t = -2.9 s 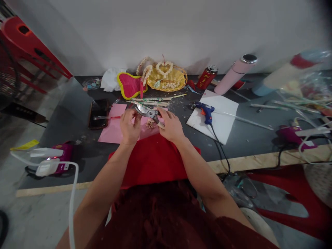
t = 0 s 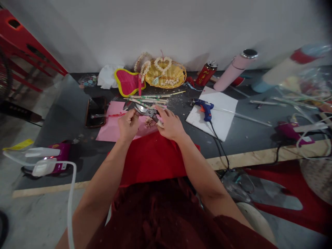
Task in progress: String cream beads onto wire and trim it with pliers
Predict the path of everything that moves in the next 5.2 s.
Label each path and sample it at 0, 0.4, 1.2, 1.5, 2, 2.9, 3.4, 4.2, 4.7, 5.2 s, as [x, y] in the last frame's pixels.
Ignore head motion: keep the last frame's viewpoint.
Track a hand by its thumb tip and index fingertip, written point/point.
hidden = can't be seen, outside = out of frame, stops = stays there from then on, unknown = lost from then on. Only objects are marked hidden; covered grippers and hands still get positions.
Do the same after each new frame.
metal pruning-style cutting pliers: [151, 113] [152, 112] [152, 113] [151, 112] [150, 113] [150, 113] [152, 113] [152, 113] [151, 113] [160, 108]
left hand: [139, 112]/[142, 116] [140, 112]/[144, 116] [141, 112]/[143, 114] [140, 113]/[141, 118] [139, 112]/[143, 116] [138, 112]/[143, 115] [140, 112]/[144, 116] [141, 112]/[144, 115] [141, 112]/[144, 117] [128, 106]/[134, 109]
right hand: [159, 125]/[156, 106] [159, 124]/[157, 105] [159, 125]/[156, 109] [159, 124]/[157, 106] [160, 125]/[155, 109] [159, 125]/[155, 109] [159, 125]/[156, 107] [160, 124]/[156, 108] [160, 124]/[156, 109] [163, 119]/[165, 104]

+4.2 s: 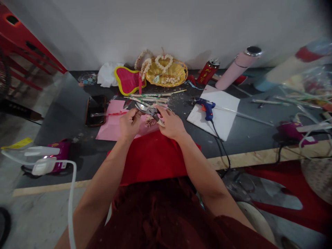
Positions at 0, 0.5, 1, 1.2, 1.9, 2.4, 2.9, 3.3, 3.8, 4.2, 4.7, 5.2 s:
metal pruning-style cutting pliers: [153, 112] [152, 112] [160, 107] [164, 109] stops
small cream stick piece: hidden hidden [125, 102] [146, 109] [153, 116] [151, 111] [146, 109] [148, 111] [151, 112] stops
left hand: [142, 111]/[144, 114] [141, 111]/[145, 116] [128, 104]/[134, 108] [145, 113]/[147, 112] [151, 120]/[153, 120] [148, 114]/[149, 115] [146, 114]/[147, 114] [146, 114]/[147, 113] [149, 115]/[151, 114] [151, 117]/[154, 116] stops
right hand: [160, 124]/[157, 106] [160, 123]/[156, 108] [163, 118]/[166, 103] [166, 116]/[171, 106] [154, 116]/[155, 123] [156, 114]/[155, 118] [161, 119]/[154, 113] [163, 121]/[158, 119] [157, 118]/[153, 117] stops

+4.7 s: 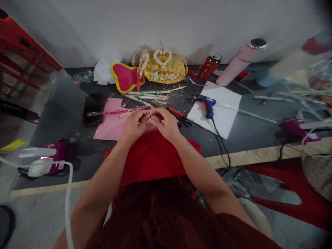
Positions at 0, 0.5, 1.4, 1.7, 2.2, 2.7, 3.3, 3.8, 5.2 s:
right hand: [153, 116]/[151, 114] [153, 117]/[153, 116] [155, 117]/[155, 120] [154, 117]/[152, 114] [153, 117]/[152, 117] [154, 116]/[153, 117] stops

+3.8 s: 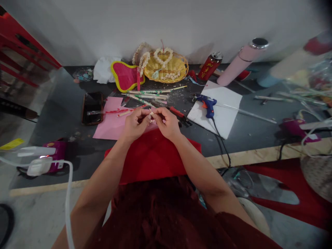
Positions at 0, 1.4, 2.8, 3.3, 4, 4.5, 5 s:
metal pruning-style cutting pliers: [163, 106] [163, 106] [156, 104] [152, 108] stops
small cream stick piece: [151, 113] [149, 111] [135, 102] [137, 106] [137, 108] [139, 108] [136, 108]
left hand: [152, 117]/[151, 115] [149, 115]/[150, 113] [134, 104]/[136, 105] [139, 107]/[141, 109] [139, 109]/[142, 112] [140, 109]/[141, 109] [138, 110]/[142, 113]
right hand: [154, 115]/[154, 116] [159, 117]/[156, 116] [164, 118]/[158, 109] [163, 122]/[155, 113] [162, 122]/[157, 105] stops

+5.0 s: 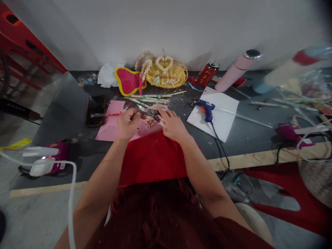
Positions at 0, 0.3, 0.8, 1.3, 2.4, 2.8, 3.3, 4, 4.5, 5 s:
metal pruning-style cutting pliers: [153, 113] [152, 113] [153, 113] [153, 113] [154, 113] [153, 113] [153, 113] [159, 110] stops
small cream stick piece: [139, 111] [137, 110] [138, 111] [139, 111] [140, 111] [139, 110] [137, 109] [149, 113] [154, 118] [155, 119]
left hand: [140, 113]/[144, 116] [139, 112]/[143, 115] [141, 113]/[145, 116] [141, 112]/[144, 114] [141, 113]/[144, 113] [140, 112]/[142, 115] [139, 111]/[143, 115] [148, 116]/[150, 115] [153, 122]/[155, 121] [154, 121]/[155, 121]
right hand: [165, 125]/[157, 108] [164, 126]/[156, 109] [165, 126]/[158, 107] [164, 125]/[157, 110] [165, 125]/[158, 107] [164, 124]/[157, 109] [163, 123]/[158, 106] [162, 116]/[164, 108] [154, 118]/[155, 125] [157, 118]/[156, 124]

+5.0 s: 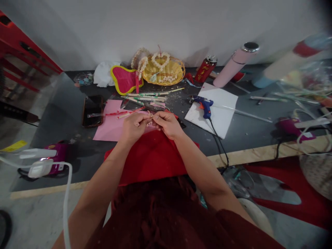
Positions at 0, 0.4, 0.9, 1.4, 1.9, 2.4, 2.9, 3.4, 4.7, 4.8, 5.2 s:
metal pruning-style cutting pliers: [155, 110] [155, 110] [155, 110] [155, 110] [155, 110] [155, 110] hidden hidden [168, 97] [163, 106] [153, 113]
small cream stick piece: [152, 117] [152, 118] [152, 119] [152, 120] hidden hidden hidden hidden [142, 107] [141, 108] [132, 103]
left hand: [151, 119]/[153, 119] [145, 114]/[146, 113] [145, 117]/[145, 117] [146, 123]/[149, 117] [145, 120]/[147, 119] [145, 117]/[147, 115] [147, 118]/[148, 116] [143, 116]/[144, 114] [140, 111]/[141, 110] [140, 110]/[141, 110] [131, 107]/[133, 106]
right hand: [153, 116]/[153, 122] [157, 111]/[154, 116] [155, 117]/[151, 116] [156, 124]/[148, 113] [154, 125]/[147, 121] [154, 120]/[151, 115] [157, 119]/[154, 112] [157, 119]/[153, 113] [163, 110]/[165, 105] [162, 114]/[161, 112] [155, 124]/[157, 123]

